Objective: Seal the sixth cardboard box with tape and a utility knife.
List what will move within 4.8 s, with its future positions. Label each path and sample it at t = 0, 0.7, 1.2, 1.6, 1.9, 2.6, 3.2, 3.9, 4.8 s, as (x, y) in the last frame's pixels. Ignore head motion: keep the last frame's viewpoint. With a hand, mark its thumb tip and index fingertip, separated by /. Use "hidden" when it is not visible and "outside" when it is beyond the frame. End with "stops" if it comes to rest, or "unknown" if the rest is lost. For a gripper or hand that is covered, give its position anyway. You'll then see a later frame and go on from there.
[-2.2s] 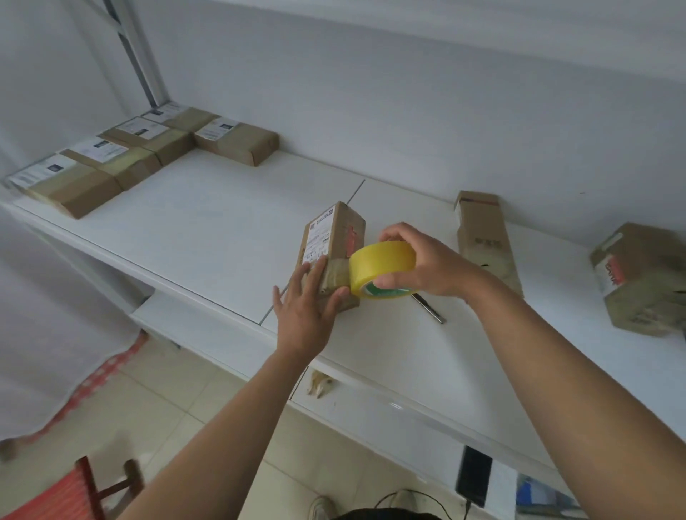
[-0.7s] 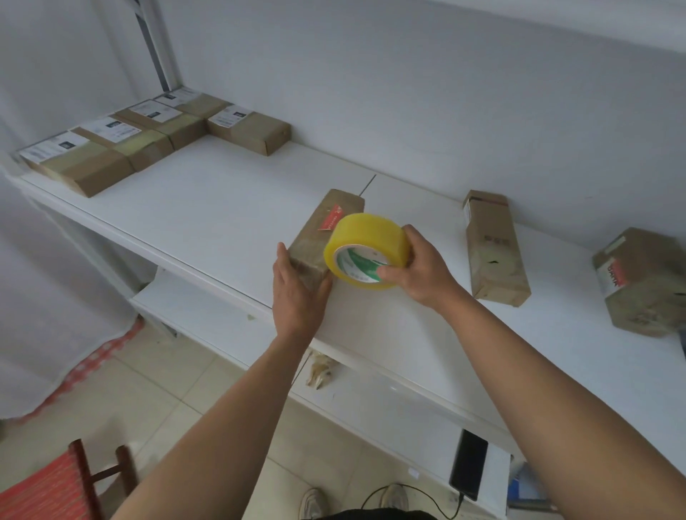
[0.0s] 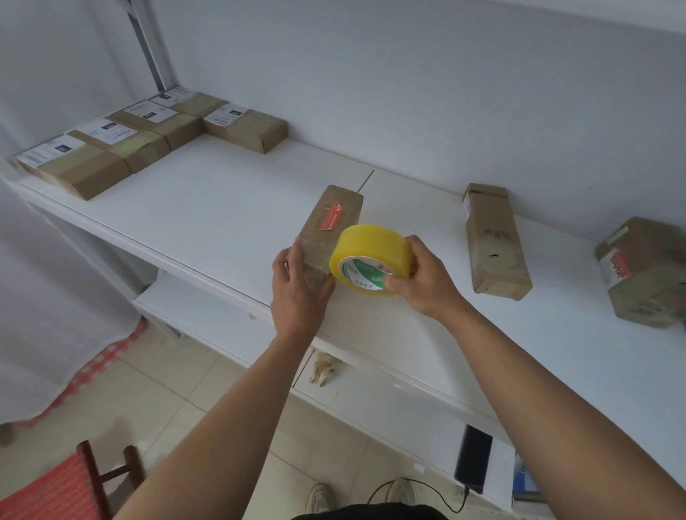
cardboard box with white label and red sticker: (328, 236) (321, 236) (345, 256) (346, 251) (357, 244) (359, 247) (348, 247) stops
yellow tape roll: (371, 259) (360, 248) (353, 239) (334, 237) (325, 230) (353, 243) (367, 250) (398, 274) (395, 284)
left hand: (337, 278)/(297, 238) (331, 272)/(304, 237) (344, 270)/(325, 246) (356, 297)/(295, 257) (365, 284)/(293, 242) (361, 286)/(315, 245) (365, 289)/(302, 249) (363, 289)/(309, 252) (358, 309)/(336, 252)
right hand: (382, 280)/(394, 261) (371, 267)/(380, 243) (360, 250)/(378, 230) (337, 252)/(353, 218) (329, 262)/(347, 232) (357, 269)/(371, 239) (366, 278)/(377, 247) (408, 286)/(416, 259) (397, 294)/(411, 274)

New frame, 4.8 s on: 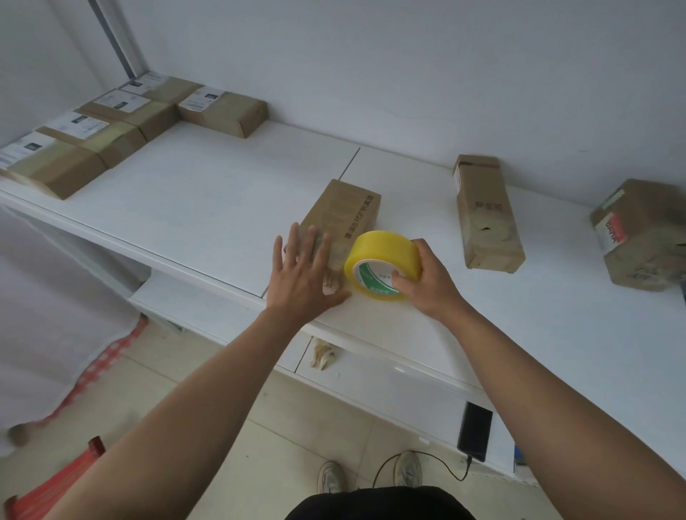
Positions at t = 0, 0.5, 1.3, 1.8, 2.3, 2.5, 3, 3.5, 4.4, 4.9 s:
cardboard box with white label and red sticker: (336, 231) (347, 216) (322, 218) (325, 215) (327, 212) (324, 213) (323, 214) stops
yellow tape roll: (383, 265) (372, 225) (315, 205) (343, 215) (350, 217) (342, 214) (369, 229) (369, 241) (322, 215) (291, 211)
left hand: (348, 293)/(322, 236) (357, 260)/(323, 222) (339, 252)/(297, 229) (330, 254)/(292, 227) (338, 254)/(304, 219) (331, 253)/(299, 218) (331, 253)/(302, 221) (334, 260)/(316, 224) (325, 261)/(296, 222) (345, 259)/(271, 228)
right hand: (385, 276)/(399, 254) (380, 234)/(395, 199) (319, 236)/(334, 196) (351, 243)/(368, 218) (355, 252)/(371, 198) (351, 247)/(358, 221) (381, 253)/(391, 233) (374, 266)/(384, 243) (327, 238)/(341, 203) (298, 241)/(315, 209)

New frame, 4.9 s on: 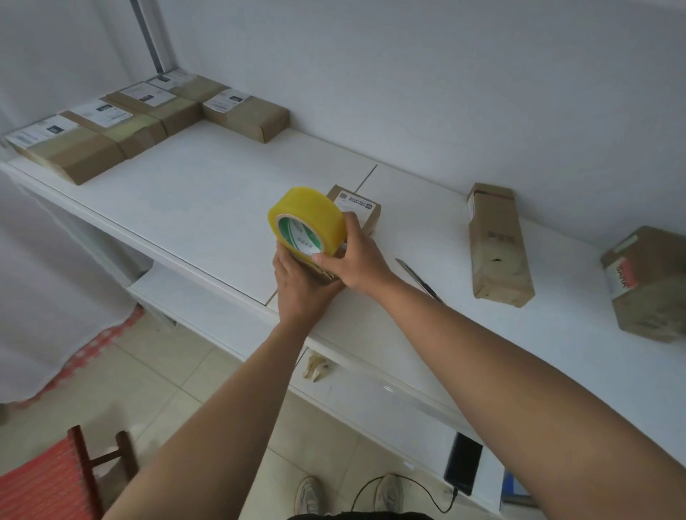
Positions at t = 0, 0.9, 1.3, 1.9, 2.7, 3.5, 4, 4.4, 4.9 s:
cardboard box with white label and red sticker: (341, 234) (354, 247) (329, 236) (328, 234) (332, 235) (333, 235) (347, 248) stops
yellow tape roll: (307, 223) (350, 252) (366, 262) (407, 294) (401, 299) (420, 307) (450, 321) (454, 315) (513, 354)
left hand: (355, 277)/(284, 237) (350, 292)/(299, 242) (340, 281)/(283, 241) (336, 278)/(289, 234) (336, 276)/(308, 230) (333, 281)/(341, 245) (372, 273)/(360, 269) (379, 257)/(359, 228) (386, 262)/(359, 230)
right hand: (310, 254)/(331, 224) (341, 282)/(369, 238) (365, 285)/(383, 260) (410, 299)/(411, 262) (396, 304)/(404, 262) (411, 316)/(421, 258) (441, 288)/(449, 314) (441, 295)/(432, 312) (455, 282)/(491, 312)

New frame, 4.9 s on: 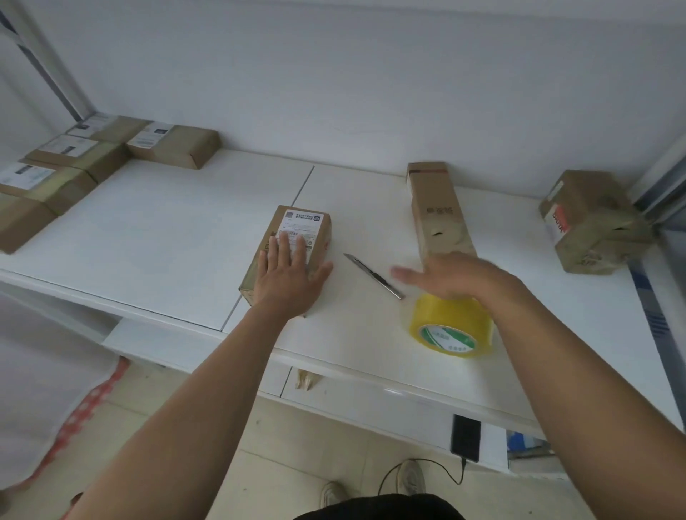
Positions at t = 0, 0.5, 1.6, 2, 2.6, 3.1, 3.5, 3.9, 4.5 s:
slim metal utility knife: (374, 276) (380, 273) (359, 213) (366, 189) (337, 228) (334, 235) (335, 234) (332, 237) (343, 221)
left hand: (327, 261)/(297, 235) (321, 258)/(299, 234) (307, 258)/(294, 234) (280, 257)/(285, 245) (291, 266)/(272, 238) stops
right hand: (387, 266)/(432, 286) (378, 264)/(378, 252) (348, 206)/(349, 207) (358, 188)/(351, 193) (327, 229)/(322, 244) (319, 251)/(324, 250) (319, 248)/(323, 247) (317, 250)/(322, 250) (327, 236)/(333, 236)

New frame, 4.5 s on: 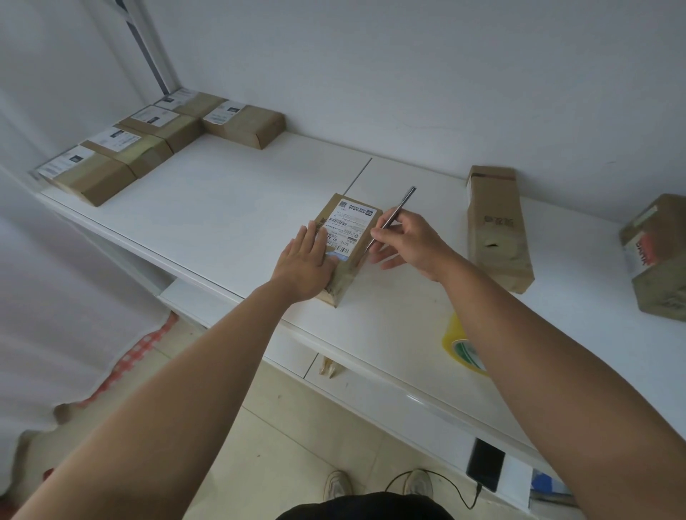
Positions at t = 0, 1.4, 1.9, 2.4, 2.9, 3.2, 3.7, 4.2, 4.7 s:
cardboard box with white label and red sticker: (341, 246) (341, 246) (341, 246) (341, 246) (341, 246) (341, 246) (341, 246) (334, 242) (311, 219)
slim metal utility knife: (391, 218) (394, 254) (388, 267) (400, 257) (395, 258) (415, 262) (406, 262) stops
left hand: (332, 252)/(320, 226) (348, 259)/(314, 221) (352, 270)/(316, 223) (351, 267)/(317, 222) (351, 274)/(318, 221) (351, 261)/(318, 222) (355, 278)/(319, 224) (318, 241)/(307, 247) (310, 237)/(308, 230)
right hand: (373, 230)/(379, 231) (389, 280)/(388, 265) (393, 291)/(384, 282) (380, 292)/(395, 268) (367, 298)/(389, 266) (401, 265)/(408, 268) (388, 247)/(401, 235) (326, 252)/(363, 245) (320, 259)/(338, 228)

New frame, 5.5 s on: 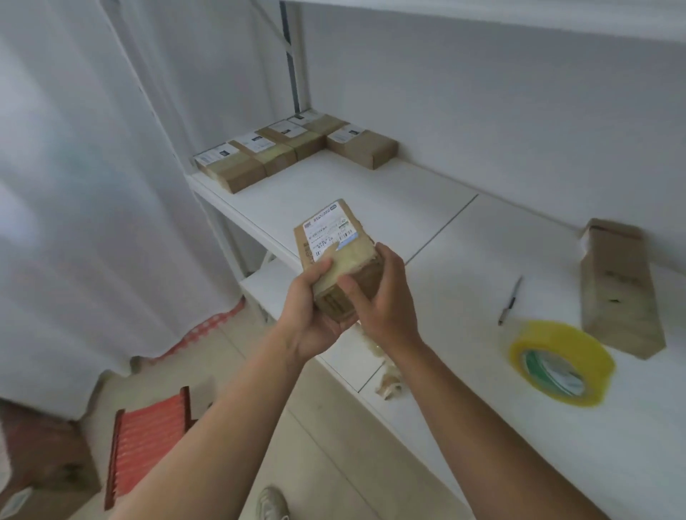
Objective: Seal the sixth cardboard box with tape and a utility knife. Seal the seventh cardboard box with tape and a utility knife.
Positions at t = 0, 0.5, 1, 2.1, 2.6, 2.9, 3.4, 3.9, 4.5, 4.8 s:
cardboard box with white label and red sticker: (339, 258) (252, 209) (263, 195) (319, 170) (336, 154) (336, 153) (339, 159) stops
left hand: (335, 263)/(353, 263) (236, 233)/(242, 213) (253, 199)/(257, 196) (288, 183)/(291, 185) (294, 179)/(293, 181) (300, 176)/(306, 190) (372, 215)/(379, 216) (529, 275)/(539, 273) (638, 281)/(642, 281) (616, 289)/(618, 282)
right hand: (342, 273)/(368, 245) (252, 230)/(273, 228) (269, 206)/(277, 208) (298, 178)/(311, 172) (315, 166)/(329, 148) (313, 158)/(332, 145) (386, 196)/(390, 195) (579, 294)/(571, 300) outside outside

